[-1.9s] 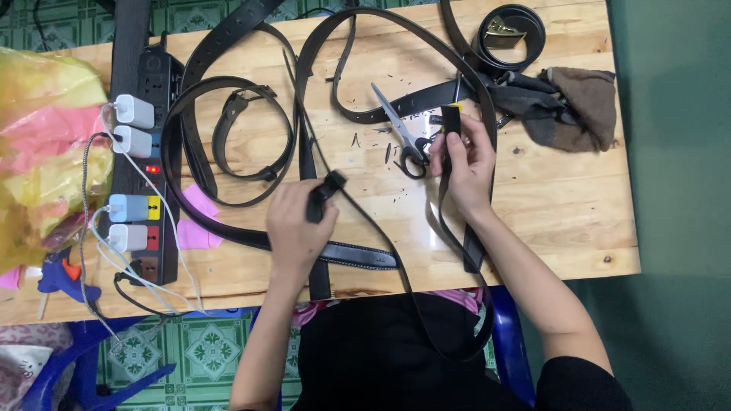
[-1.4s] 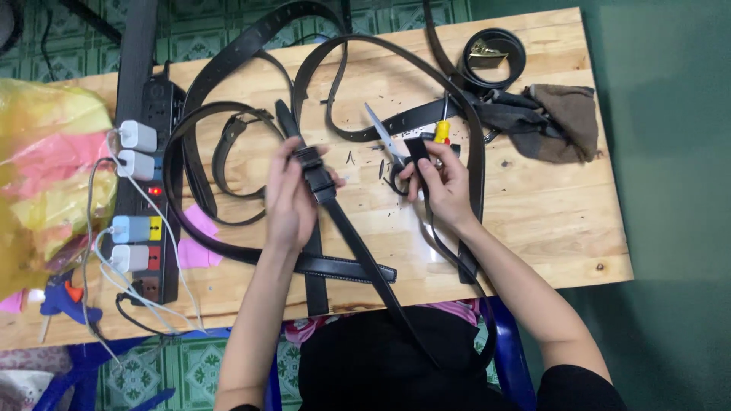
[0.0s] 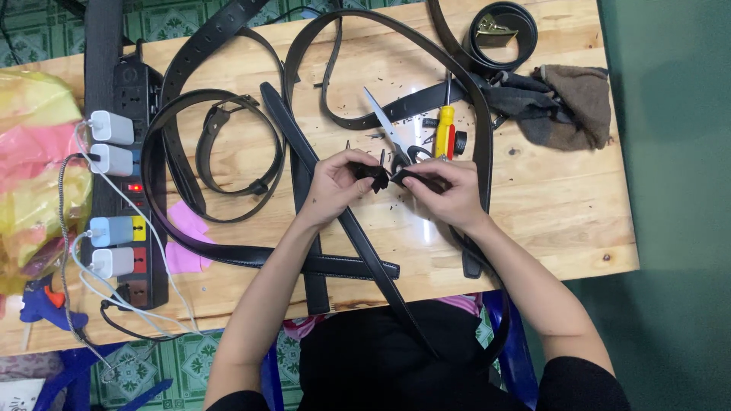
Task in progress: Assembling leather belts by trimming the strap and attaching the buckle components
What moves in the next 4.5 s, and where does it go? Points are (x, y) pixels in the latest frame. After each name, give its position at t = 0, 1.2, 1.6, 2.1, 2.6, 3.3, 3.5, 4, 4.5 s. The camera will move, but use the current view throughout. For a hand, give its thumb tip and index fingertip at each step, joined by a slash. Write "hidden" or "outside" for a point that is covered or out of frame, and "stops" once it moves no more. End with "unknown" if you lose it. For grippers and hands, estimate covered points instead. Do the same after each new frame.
black belt buckle: (370, 175) (362, 162) (360, 161) (359, 159) (361, 162) (362, 164) (362, 164) (365, 170) (369, 178)
left hand: (376, 178)/(377, 160) (377, 170)/(368, 139) (370, 163)/(362, 137) (367, 165)/(360, 137) (377, 177)/(369, 136) (376, 179)/(368, 139) (379, 180)/(369, 135) (378, 178)/(378, 149) (383, 181)/(385, 169)
right hand: (404, 178)/(403, 170) (402, 191)/(394, 174) (404, 188)/(395, 170) (405, 185)/(397, 165) (403, 188)/(395, 169) (407, 187)/(394, 174) (407, 187)/(395, 173) (406, 189)/(400, 180) (408, 193)/(401, 184)

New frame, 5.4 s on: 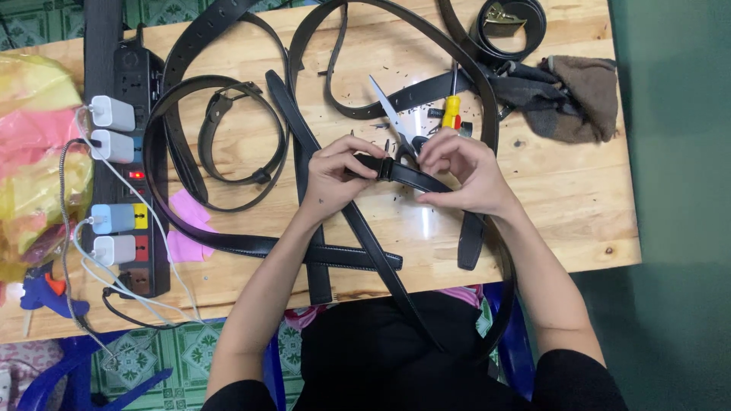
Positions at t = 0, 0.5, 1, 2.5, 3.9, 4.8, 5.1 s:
black belt buckle: (376, 166) (365, 158) (356, 158) (371, 153) (385, 146) (383, 139) (380, 139)
left hand: (384, 176)/(379, 175) (383, 167)/(377, 138) (367, 154)/(368, 144) (377, 157)/(368, 129) (400, 177)/(388, 140) (398, 167)/(391, 140) (394, 167)/(388, 140)
right hand: (417, 202)/(423, 166) (409, 182)/(403, 171) (406, 177)/(395, 166) (397, 172)/(393, 170) (404, 166)/(400, 165) (402, 163)/(400, 160) (400, 164)/(397, 160)

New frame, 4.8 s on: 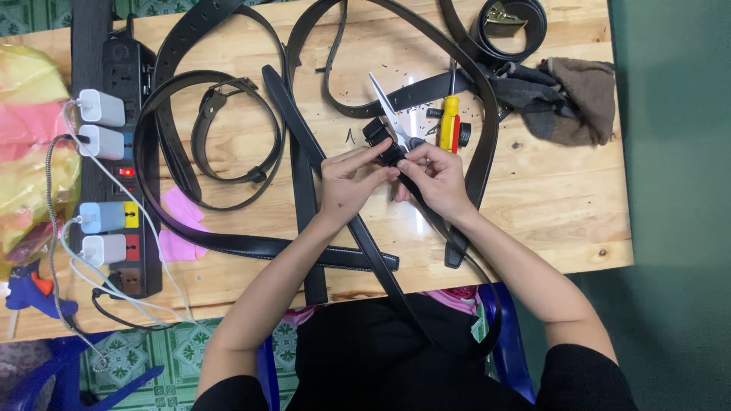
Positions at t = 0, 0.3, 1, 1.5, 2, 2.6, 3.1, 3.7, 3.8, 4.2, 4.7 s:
left hand: (398, 169)/(391, 142) (393, 169)/(387, 141) (387, 160)/(382, 138) (378, 156)/(379, 137) (374, 153)/(377, 135) (388, 163)/(390, 146) (389, 162)/(395, 149) (389, 163)/(392, 153) (387, 163)/(391, 153) (388, 160)/(392, 154) (391, 165)/(393, 152)
right hand: (401, 165)/(399, 161) (399, 165)/(396, 161) (391, 163)/(390, 160) (386, 165)/(387, 161) (385, 164)/(386, 161) (395, 168)/(398, 135) (395, 160)/(387, 147) (391, 165)/(384, 148) (392, 164)/(384, 147) (394, 162)/(384, 149) (393, 168)/(386, 149)

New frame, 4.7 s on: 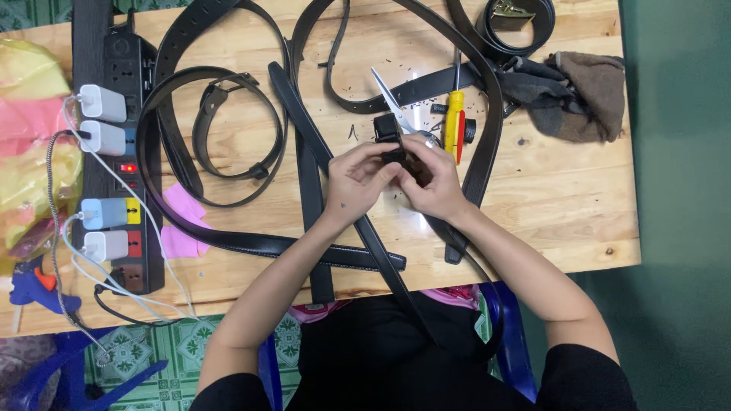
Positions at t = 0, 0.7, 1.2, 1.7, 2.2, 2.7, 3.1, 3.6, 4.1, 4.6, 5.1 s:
black belt buckle: (388, 132) (387, 138) (393, 133) (420, 152) (423, 144) (412, 156) (473, 123) (456, 148) (436, 177) (411, 213) (373, 213)
black leather belt strap: (400, 292) (401, 293) (402, 296) (403, 297) (402, 297) (401, 297) (411, 322) outside outside outside outside
left hand: (395, 160)/(397, 146) (388, 159)/(391, 152) (387, 156)/(376, 135) (393, 176)/(395, 145) (406, 180)/(415, 180) (409, 193)/(416, 181) (428, 218)/(449, 199) (440, 291)/(472, 279) (360, 306)/(366, 266) (393, 220)/(455, 191) (371, 221)/(381, 168)
right hand: (397, 163)/(390, 143) (396, 168)/(391, 146) (423, 156)/(412, 120) (415, 157)/(419, 150) (429, 153)/(433, 117) (420, 169)/(412, 133) (470, 147)/(476, 103) outside unknown

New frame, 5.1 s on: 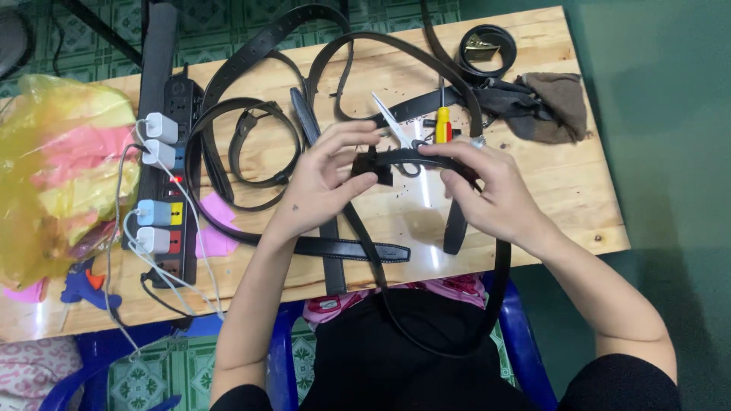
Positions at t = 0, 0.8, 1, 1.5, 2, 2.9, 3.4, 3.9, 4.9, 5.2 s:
black belt buckle: (372, 166) (389, 202) (392, 176) (387, 182) (391, 179) (398, 173) (408, 191) (401, 174) (401, 185) (408, 163)
black leather belt strap: (440, 352) (442, 325) (442, 324) (442, 323) (453, 316) (434, 306) (451, 300) (441, 293) (441, 268) (421, 268)
left hand: (371, 174)/(377, 132) (399, 214)/(402, 177) (396, 180)/(386, 146) (381, 179)/(379, 162) (409, 228)/(409, 157) (389, 169)/(381, 150) (402, 195)/(394, 156) (401, 170)/(381, 146) (396, 180)/(395, 147) (394, 164)/(378, 148)
right hand: (440, 172)/(419, 150) (407, 193)/(399, 188) (407, 183)/(414, 159) (390, 187)/(397, 165) (416, 214)/(396, 200) (388, 192)/(415, 160) (410, 200)/(410, 172) (403, 190)/(425, 156) (414, 191)/(410, 169) (390, 190)/(435, 146)

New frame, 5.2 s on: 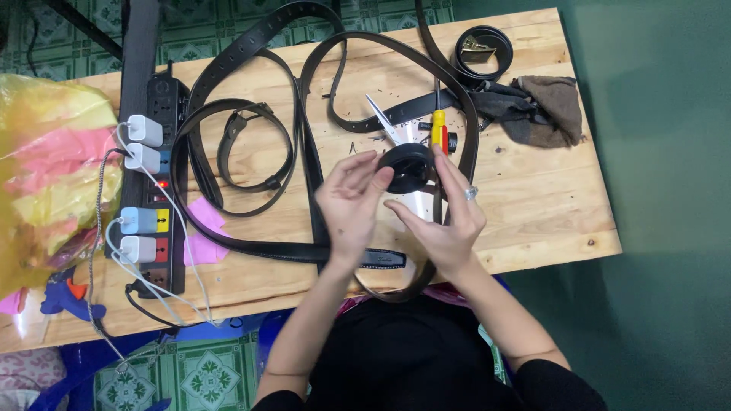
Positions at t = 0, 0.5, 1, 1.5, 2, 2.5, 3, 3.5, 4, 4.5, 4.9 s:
black belt buckle: (407, 171) (399, 206) (387, 190) hidden hidden hidden hidden hidden hidden hidden hidden
black leather belt strap: (420, 280) (435, 267) (388, 169) (398, 203) (387, 194) (390, 181) (398, 190) (399, 202) (378, 191) (386, 191) (393, 215)
left hand: (392, 172)/(375, 155) (399, 208)/(378, 163) (383, 178)/(371, 151) (411, 208)/(404, 163) (416, 199)/(396, 184) (370, 175)/(387, 166) (386, 199)/(387, 165) (417, 222)/(421, 167) (414, 203)/(393, 172) (383, 186)/(373, 176) (389, 232)/(394, 193)
right hand: (388, 200)/(435, 156) (396, 215)/(397, 178) (394, 205)/(417, 172) (403, 214)/(406, 193) (405, 205)/(414, 190) (395, 212)/(416, 187) (412, 205)/(417, 190) (396, 205)/(406, 193) (399, 208)/(406, 195) (395, 214)/(415, 199) (396, 220)/(392, 203)

